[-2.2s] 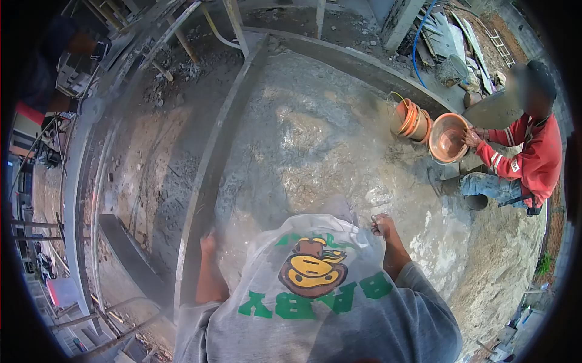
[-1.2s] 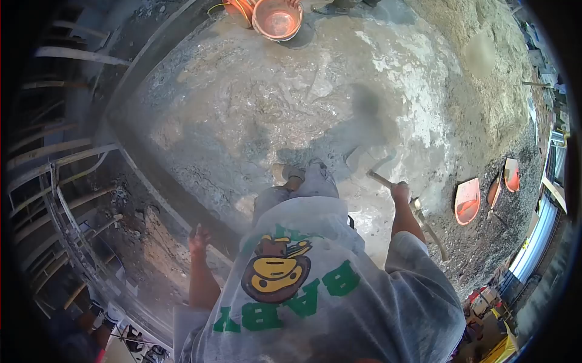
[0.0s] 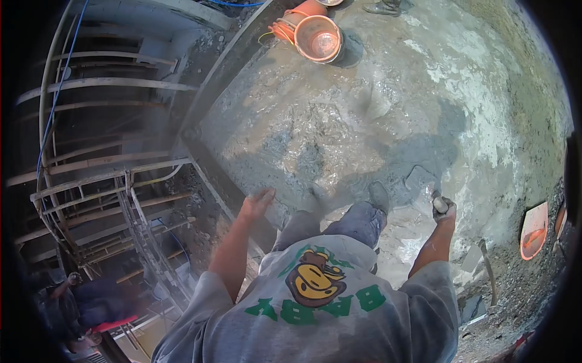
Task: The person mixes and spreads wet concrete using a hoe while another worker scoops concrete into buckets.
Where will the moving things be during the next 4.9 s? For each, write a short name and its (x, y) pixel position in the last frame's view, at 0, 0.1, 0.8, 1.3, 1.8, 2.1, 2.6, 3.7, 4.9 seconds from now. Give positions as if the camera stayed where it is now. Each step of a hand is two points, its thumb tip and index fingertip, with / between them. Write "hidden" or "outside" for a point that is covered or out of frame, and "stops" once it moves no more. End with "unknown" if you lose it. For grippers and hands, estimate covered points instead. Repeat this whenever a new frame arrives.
hoe with wooden handle: (435, 196) (427, 193) (339, 154) (349, 147) (347, 145) (343, 148) (338, 148) (306, 164) (246, 151)
pale orange bucket with wire handle: (318, 39) (318, 39) (318, 39) (318, 45) (315, 37) (282, 55) (317, 113) stops
left hand: (271, 195)/(270, 193) (261, 191)/(260, 191) (242, 140)/(244, 144) (311, 55)/(307, 59) (303, 46)/(304, 47) (261, 74)/(266, 70) (298, 123)/(296, 124) (268, 177)/(275, 175) (202, 156)/(203, 155)
right hand: (444, 198)/(442, 196) (431, 191)/(429, 190) (332, 173)/(339, 174) (345, 176)/(360, 168) (338, 175)/(350, 170) (332, 179)/(343, 174) (329, 175)/(345, 171) (311, 166)/(308, 166) (258, 152)/(256, 152)

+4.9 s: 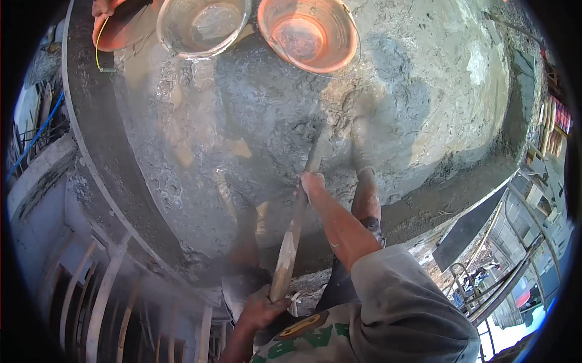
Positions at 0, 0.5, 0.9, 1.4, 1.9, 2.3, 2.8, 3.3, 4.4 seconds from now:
hoe with wooden handle: (305, 192) (320, 228) (319, 201) (295, 143) (360, 155) (333, 201) (243, 256) (256, 255) (374, 193)
left hand: (289, 301)/(280, 292) (353, 346)/(318, 333) (217, 358)/(208, 331) (202, 229)/(200, 212) (325, 215)/(317, 216) (296, 284)/(287, 286) (228, 325)/(221, 324) outside/(188, 334) (313, 233)/(308, 219)
right hand: (304, 170)/(302, 174) (307, 176)/(306, 181) (342, 138)/(335, 141) (311, 112)/(325, 109) (376, 118)/(373, 119) (337, 171)/(334, 173) (241, 236)/(243, 234) (280, 202)/(275, 204) (400, 173)/(397, 173)

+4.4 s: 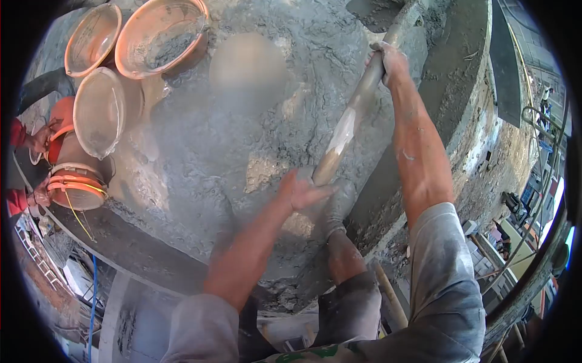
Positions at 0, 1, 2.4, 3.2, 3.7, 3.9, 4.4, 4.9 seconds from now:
hoe with wooden handle: (366, 91) (294, 246) (206, 134) (221, 207) (232, 294) (220, 308) (127, 206) (186, 195)
left hand: (334, 193)/(323, 180) (284, 355)/(276, 352) (211, 286)/(196, 262) (242, 328)/(245, 326) outside/(234, 362) outside (219, 339)/(206, 317) (219, 293)/(210, 275)
right hand: (374, 45)/(372, 49) (291, 221)/(293, 223) (163, 137)/(171, 122) (223, 175)/(226, 175) (235, 245)/(237, 248) (226, 242)/(229, 246) (114, 180)/(128, 161) (147, 138)/(161, 121)

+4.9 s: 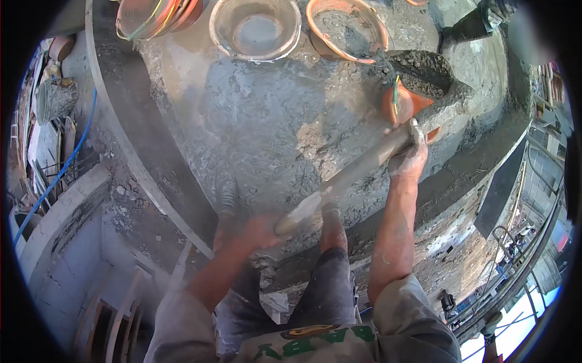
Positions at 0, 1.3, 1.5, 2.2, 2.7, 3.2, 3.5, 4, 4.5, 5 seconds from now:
hoe with wooden handle: (382, 152) (285, 242) (296, 241) (350, 106) (310, 160) (269, 191) (284, 233) (331, 239) (393, 188) (337, 140)
left hand: (288, 233)/(285, 214) (272, 316)/(262, 317) (288, 319)/(280, 315) (273, 210)/(264, 196) (217, 228)/(214, 210) (272, 288)/(265, 285) (293, 313)/(287, 318) (359, 317)/(348, 316) (312, 247)/(308, 232) (305, 227)/(297, 217)
right hand: (416, 125)/(412, 120) (288, 213)/(287, 215) (300, 204)/(298, 206) (365, 77)/(376, 73) (341, 135)/(336, 137) (271, 153)/(269, 156) (280, 200)/(279, 204) (319, 198)/(317, 201) (407, 170)/(418, 171) (352, 92)/(351, 94)

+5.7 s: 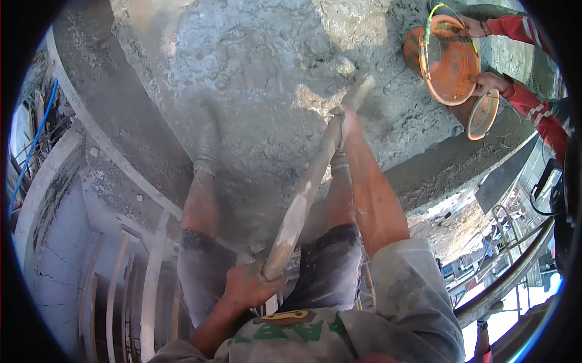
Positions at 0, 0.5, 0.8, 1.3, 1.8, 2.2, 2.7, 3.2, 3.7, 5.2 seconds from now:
hoe with wooden handle: (323, 159) (271, 194) (358, 233) (451, 151) (326, 53) (252, 152) (298, 52) (236, 108) (264, 183) (338, 57)
left hand: (286, 281)/(270, 274) (273, 334)/(262, 326) outside (319, 213)/(309, 192) (288, 196)/(278, 204) (255, 290)/(252, 298) (234, 204)/(220, 196) (234, 258)/(229, 266) (281, 315)/(274, 318) (322, 204)/(309, 202)
right hand: (339, 108)/(334, 113) (272, 136)/(272, 140) (379, 149)/(368, 150) (475, 144)/(470, 138) (339, 3)/(336, 12) (254, 101)/(260, 106) outside/(331, 2) (243, 65)/(243, 70) (267, 134)/(266, 139) (344, 7)/(341, 15)

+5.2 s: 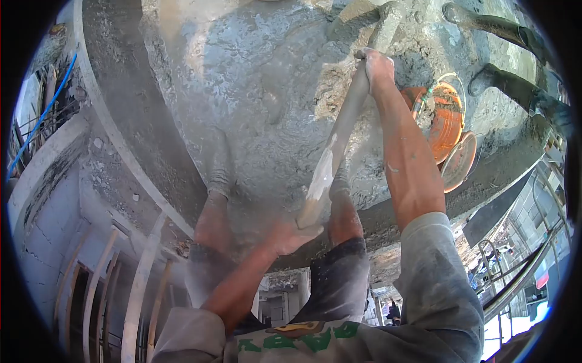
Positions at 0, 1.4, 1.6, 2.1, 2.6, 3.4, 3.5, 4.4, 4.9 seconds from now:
hoe with wooden handle: (352, 104) (376, 262) (431, 244) (425, 186) (317, 197) (319, 267) (354, 275) (374, 186) (147, 57)
left hand: (322, 232)/(309, 228) outside (307, 342)/(300, 321) (331, 268)/(322, 250) (291, 305)/(278, 296) outside/(306, 362) outside (252, 269)/(239, 247) (186, 186)/(190, 187)
right hand: (364, 55)/(359, 61) (386, 188)/(376, 187) (455, 211)/(448, 204) (445, 172)/(436, 167) (328, 151)/(323, 153) (320, 191)/(315, 194) (356, 196)/(346, 196) (397, 164)/(394, 158) (147, 14)/(152, 16)

